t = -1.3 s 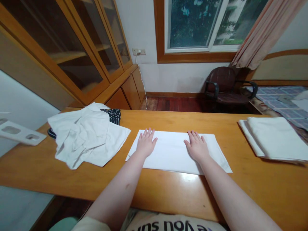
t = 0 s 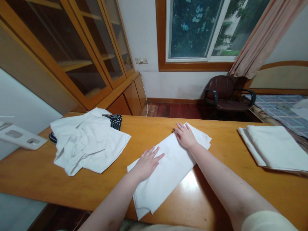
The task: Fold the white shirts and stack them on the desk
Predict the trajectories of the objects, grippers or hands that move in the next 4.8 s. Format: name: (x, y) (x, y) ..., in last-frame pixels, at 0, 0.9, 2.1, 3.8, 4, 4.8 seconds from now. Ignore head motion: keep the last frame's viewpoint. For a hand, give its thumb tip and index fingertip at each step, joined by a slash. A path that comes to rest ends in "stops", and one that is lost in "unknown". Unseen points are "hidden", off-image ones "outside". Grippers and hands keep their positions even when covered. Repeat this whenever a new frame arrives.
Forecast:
folded white shirt: (168, 167) (172, 166) (173, 165) (180, 169) (180, 152) (177, 153)
left hand: (157, 162)/(164, 155) (154, 174)/(159, 163) (153, 171)/(152, 161) (164, 181)/(171, 181) (164, 163)/(166, 166) (163, 164)/(160, 166)
right hand: (175, 134)/(174, 129) (172, 154)/(168, 139) (198, 183)/(194, 176) unknown

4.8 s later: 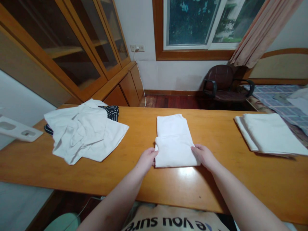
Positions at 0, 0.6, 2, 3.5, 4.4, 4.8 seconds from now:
left hand: (161, 152)/(158, 153) (162, 137)/(159, 140) (176, 157)/(174, 141) (166, 143)/(164, 133) (160, 162)/(156, 168) (152, 154)/(154, 155)
right hand: (191, 148)/(191, 153) (190, 136)/(191, 140) (189, 137)/(191, 134) (183, 141)/(185, 132) stops

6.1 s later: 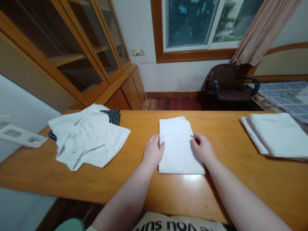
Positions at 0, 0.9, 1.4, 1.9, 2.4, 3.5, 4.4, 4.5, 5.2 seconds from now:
folded white shirt: (178, 145) (178, 146) (179, 146) (178, 140) (179, 134) (177, 139) stops
left hand: (163, 143)/(159, 135) (158, 158)/(167, 147) (166, 156)/(175, 150) (165, 144)/(168, 140) (164, 143)/(166, 140) (161, 142)/(155, 135) (158, 140)/(157, 135) (162, 137)/(161, 132) (174, 136)/(172, 128)
right hand: (192, 139)/(192, 135) (194, 144)/(199, 146) (195, 143)/(199, 146) (192, 150)/(187, 137) (193, 140)/(192, 143) (194, 136)/(193, 140) (197, 136)/(198, 137) (196, 136)/(194, 135) (179, 135)/(179, 128)

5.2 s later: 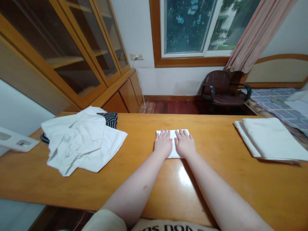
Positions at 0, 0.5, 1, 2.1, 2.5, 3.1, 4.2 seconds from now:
left hand: (171, 139)/(169, 131) (158, 138)/(157, 131) (173, 146)/(172, 136) (164, 157)/(157, 138) (175, 163)/(175, 163) (163, 148)/(162, 144) (167, 155)/(168, 141)
right hand: (176, 138)/(177, 131) (186, 138)/(188, 131) (175, 141)/(174, 134) (193, 136)/(195, 131) (190, 140)/(195, 134) (188, 145)/(191, 148) (182, 143)/(175, 147)

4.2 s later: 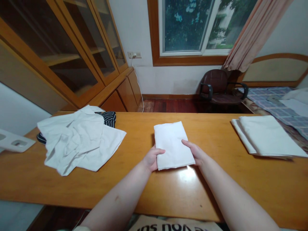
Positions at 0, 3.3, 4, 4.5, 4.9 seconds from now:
folded white shirt: (172, 146) (277, 133) (275, 135) stops
left hand: (166, 152)/(167, 139) (168, 149)/(169, 147) (170, 149)/(170, 146) (172, 152)/(172, 150) (156, 148)/(157, 143)
right hand: (181, 141)/(174, 145) (265, 119)/(273, 115) (250, 124)/(259, 120) (228, 127)/(227, 127) (192, 137)/(192, 141)

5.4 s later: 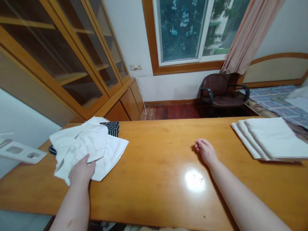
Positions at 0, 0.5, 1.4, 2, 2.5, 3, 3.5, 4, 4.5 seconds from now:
crumpled white shirt: (87, 148) (91, 147) (124, 161) (124, 162) (141, 167) (145, 165) (153, 161) (157, 163) (159, 163)
left hand: (97, 161)/(90, 156) (68, 150)/(66, 146) (142, 178)/(144, 164) (130, 170)/(132, 172) (172, 172)/(172, 161) (165, 185)/(168, 166) (145, 177)/(145, 172) (134, 167)/(139, 161) (137, 176)/(143, 176)
right hand: (197, 140)/(196, 143) (197, 141)/(196, 144) (192, 145)/(192, 148) (189, 149)/(190, 152) (185, 164)/(180, 162) (181, 157)/(183, 161) (184, 156)/(187, 162) (197, 142)/(198, 146) (179, 170)/(176, 156)

